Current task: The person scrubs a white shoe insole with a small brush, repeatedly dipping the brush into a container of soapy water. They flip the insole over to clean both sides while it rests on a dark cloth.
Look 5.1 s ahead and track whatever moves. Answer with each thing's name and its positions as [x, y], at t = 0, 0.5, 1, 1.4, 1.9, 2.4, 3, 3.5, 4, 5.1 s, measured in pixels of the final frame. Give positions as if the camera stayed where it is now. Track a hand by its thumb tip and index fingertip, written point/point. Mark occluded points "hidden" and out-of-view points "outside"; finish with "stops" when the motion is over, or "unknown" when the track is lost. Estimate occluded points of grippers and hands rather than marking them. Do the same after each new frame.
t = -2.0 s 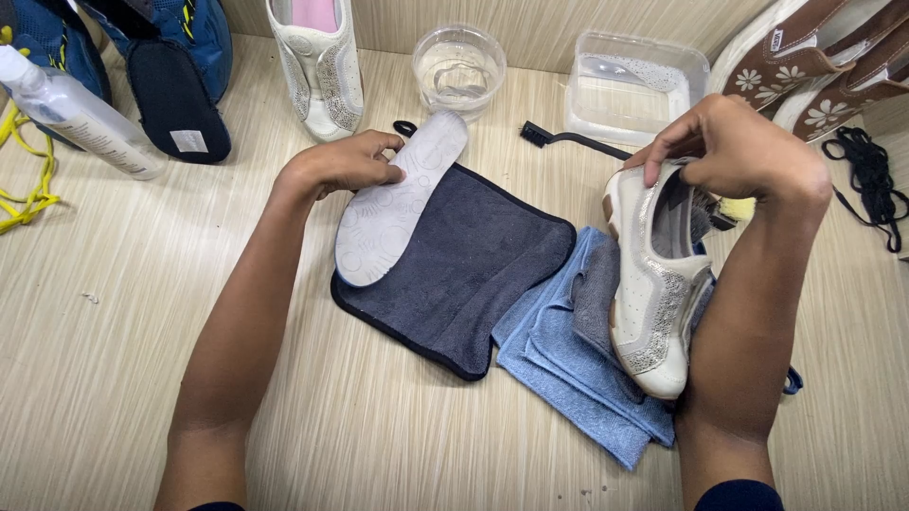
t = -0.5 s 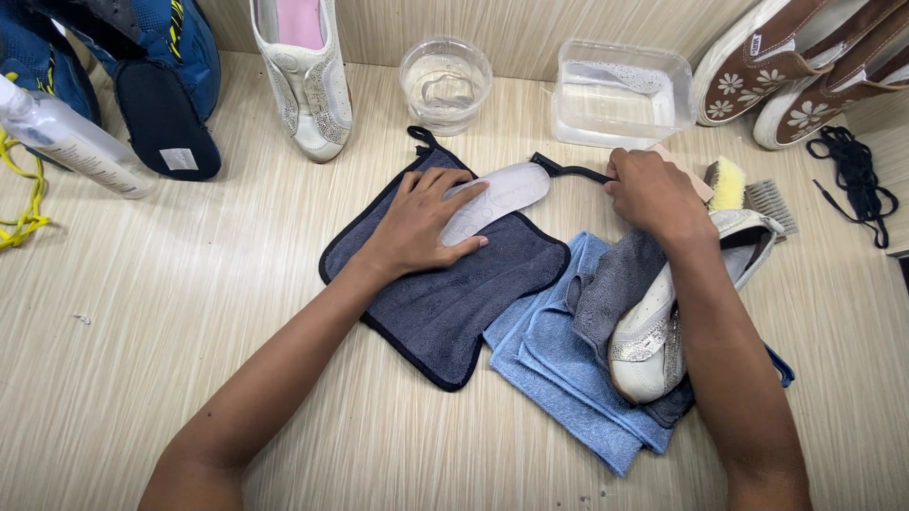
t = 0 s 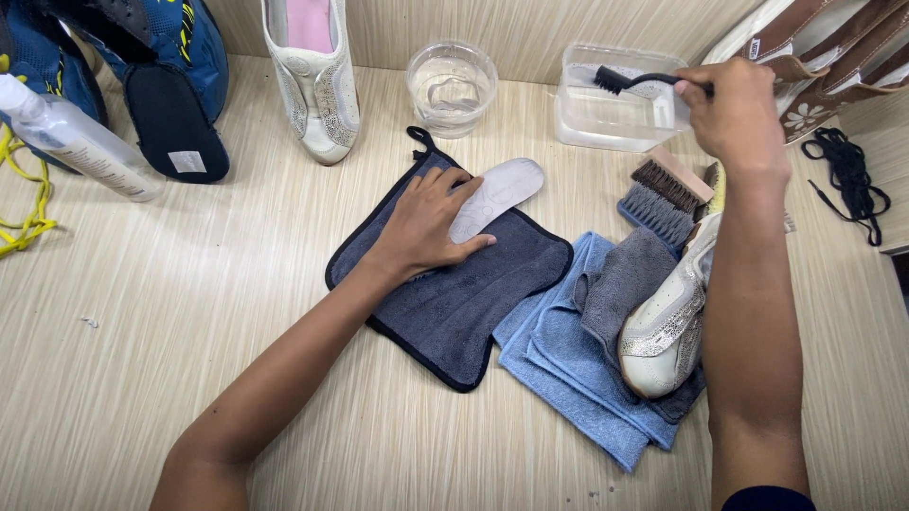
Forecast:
white shoe insole: [466, 213] [466, 215] [450, 216] [442, 226] [452, 232] [453, 239] [458, 240] [456, 236] [419, 181] [457, 226]
small black brush: [665, 80] [663, 94] [583, 99] [510, 150] [525, 172] [516, 181] [528, 177] [543, 166] [520, 194] [518, 179]
dark square cloth with black trim: [449, 271] [449, 271] [449, 271] [449, 271] [449, 271] [449, 271] [449, 271] [449, 271] [447, 291] [527, 225]
left hand: [497, 243]/[483, 180] [486, 237]/[473, 177] [449, 231]/[429, 193] [398, 220]/[426, 197] [453, 265]/[462, 229] [455, 273]/[459, 242] [456, 272]/[460, 245] [469, 267]/[462, 227] [419, 226]/[414, 179] [460, 258]/[469, 220]
right hand: [676, 90]/[676, 76] [682, 100]/[673, 88] [594, 89]/[605, 97] [493, 155]/[516, 145] [496, 180]/[526, 185] [490, 187]/[521, 194] [501, 180]/[531, 190] [517, 170]/[547, 179] [502, 267]/[527, 217] [486, 186]/[517, 195]

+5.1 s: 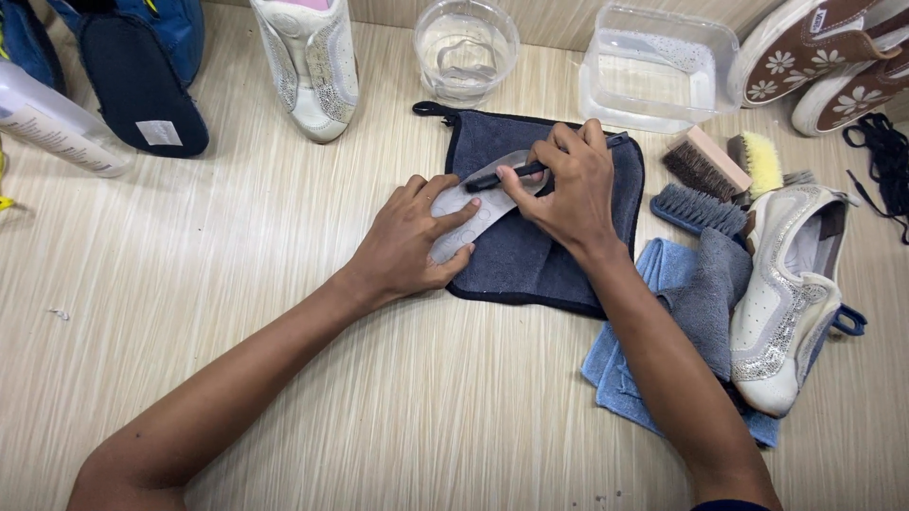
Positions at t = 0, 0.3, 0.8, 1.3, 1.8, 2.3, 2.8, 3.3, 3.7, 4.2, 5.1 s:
small black brush: [541, 165] [559, 150] [549, 157] [542, 167] [540, 166] [538, 166] [567, 148] [578, 142] [552, 160] [545, 162] [584, 141]
left hand: [470, 249]/[480, 206] [468, 246]/[480, 209] [470, 248]/[480, 213] [469, 247]/[479, 212] [473, 244]/[479, 216] [471, 248]/[476, 222] [474, 247]/[475, 223] [484, 217]/[465, 189] [485, 220]/[470, 178] stops
right hand: [500, 168]/[535, 177] [522, 150]/[553, 163] [516, 155]/[543, 165] [502, 166]/[532, 179] [498, 164]/[528, 179] [498, 164]/[530, 179] [527, 138]/[553, 158] [536, 135]/[564, 156] [510, 158]/[537, 165] [502, 163]/[533, 175] [541, 135]/[571, 142]

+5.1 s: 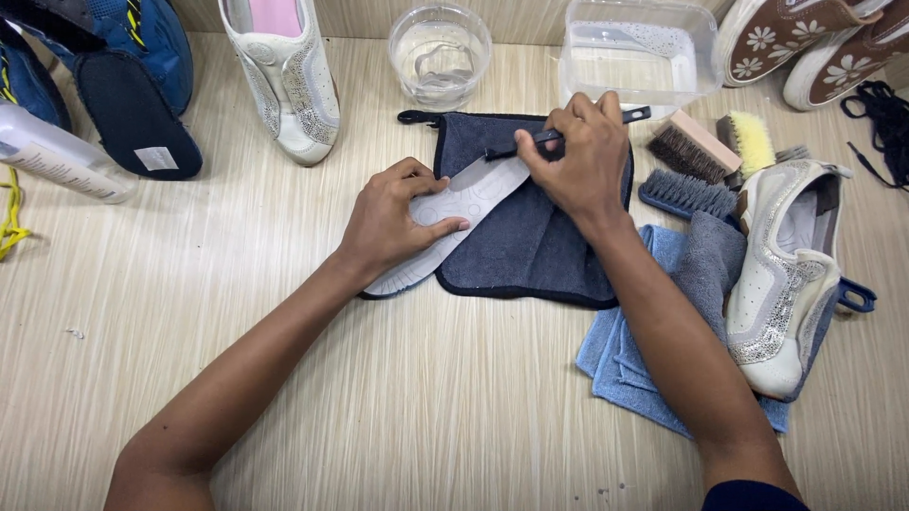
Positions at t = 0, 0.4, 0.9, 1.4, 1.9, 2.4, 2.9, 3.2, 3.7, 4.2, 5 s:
small black brush: [562, 135] [526, 158] [548, 144] [560, 129] [537, 153] [523, 172] [522, 172] [527, 163] [523, 169] [536, 155] [570, 139]
left hand: [469, 225]/[450, 184] [463, 222]/[444, 187] [464, 221]/[445, 187] [464, 220]/[446, 184] [463, 224]/[447, 190] [462, 237]/[443, 203] stops
right hand: [519, 132]/[550, 137] [485, 162]/[516, 174] [506, 139]/[533, 156] [520, 129]/[547, 143] [500, 149]/[520, 163] [486, 171]/[505, 180] [481, 176]/[502, 184] [489, 162]/[510, 173] [480, 171]/[500, 181] [492, 157]/[513, 171] [525, 122]/[547, 152]

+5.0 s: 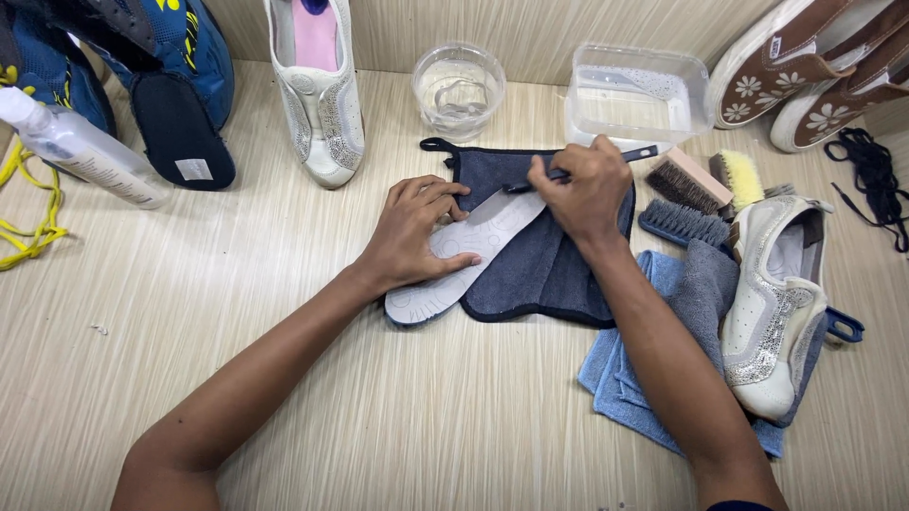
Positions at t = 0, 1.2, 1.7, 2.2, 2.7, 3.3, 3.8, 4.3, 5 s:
white shoe insole: [462, 248] [467, 252] [465, 253] [464, 255] [467, 254] [468, 251] [458, 229] [468, 210] [481, 214]
small black brush: [577, 170] [572, 173] [582, 167] [555, 183] [640, 117] [685, 111] [687, 109] [690, 110] [566, 169]
left hand: [478, 257]/[463, 222] [483, 261]/[468, 225] [482, 261]/[467, 225] [482, 264]/[467, 228] [483, 273]/[475, 221] [483, 264]/[482, 212] [456, 214]/[458, 168] [452, 213]/[456, 163] [465, 239]/[473, 181]
right hand: [536, 153]/[555, 181] [533, 163]/[545, 184] [539, 155]/[555, 172] [506, 171]/[521, 189] [651, 104]/[646, 80] [677, 98]/[659, 95] [688, 109]/[672, 86] [677, 88]/[679, 90] [515, 179]/[541, 186]

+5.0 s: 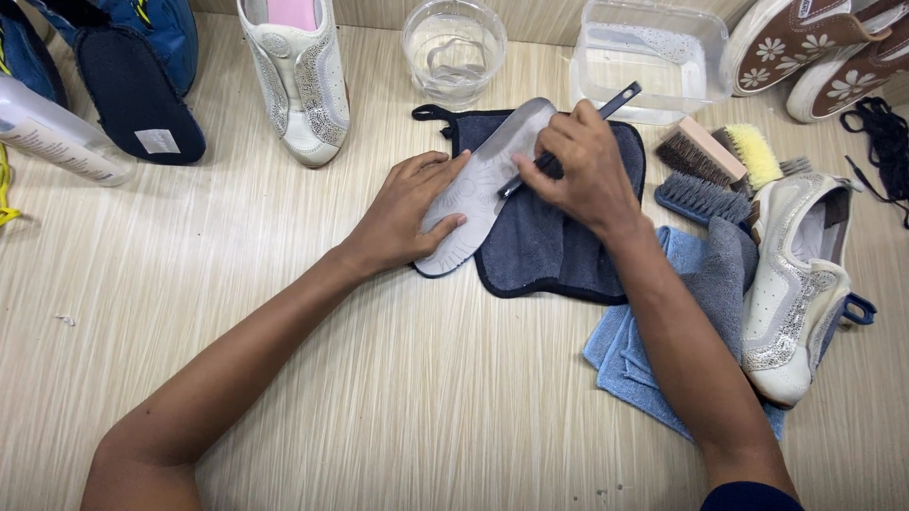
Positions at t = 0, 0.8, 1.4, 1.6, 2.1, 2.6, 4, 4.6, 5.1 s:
white shoe insole: [477, 190] [482, 198] [487, 193] [475, 182] [431, 139] [483, 188] [474, 187] stops
small black brush: [570, 141] [599, 133] [624, 119] [594, 141] [565, 184] [706, 47] [599, 144] [610, 138] [596, 145]
dark square cloth with black trim: [554, 204] [554, 204] [554, 204] [545, 211] [481, 232] [490, 230] stops
left hand: [460, 218]/[469, 154] [454, 223]/[478, 167] [491, 279]/[464, 176] [455, 245]/[447, 163] [406, 210]/[396, 125] [470, 238]/[475, 181] [462, 232]/[451, 166] stops
right hand: [514, 152]/[542, 159] [551, 132]/[570, 149] [574, 103]/[592, 125] [574, 135]/[583, 143] [517, 174]/[511, 168] [703, 37]/[695, 32] [550, 137]/[575, 155] [570, 132]/[584, 149] [555, 138]/[568, 157]

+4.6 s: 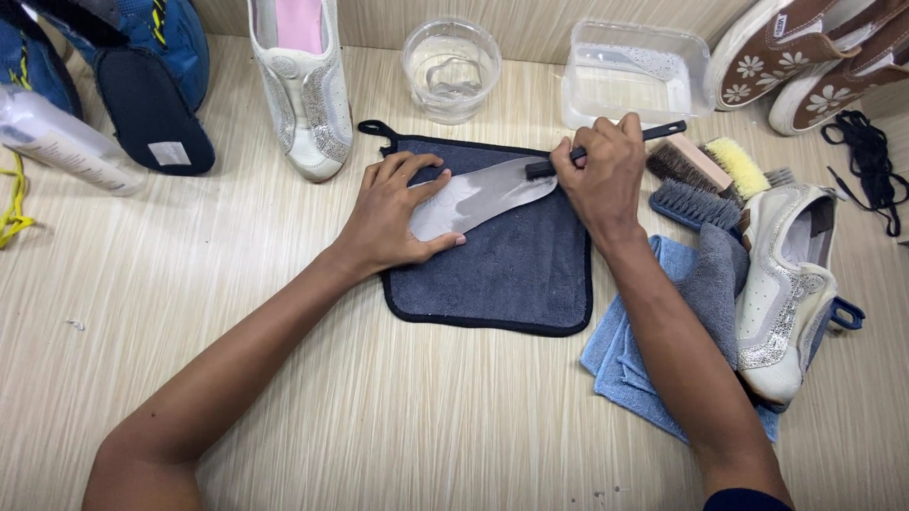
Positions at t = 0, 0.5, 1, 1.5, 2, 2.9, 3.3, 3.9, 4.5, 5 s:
small black brush: [604, 149] [591, 155] [577, 170] [581, 169] [646, 96] [692, 81] [692, 82] [526, 168] [510, 179] [552, 148]
right hand: [565, 143]/[579, 159] [552, 149]/[564, 166] [544, 170]/[553, 185] [542, 173]/[557, 188] [663, 85]/[631, 93] [681, 76]/[685, 49] [679, 83]/[668, 61] [480, 179]/[500, 180] [466, 190]/[481, 193] [499, 148]/[514, 158]

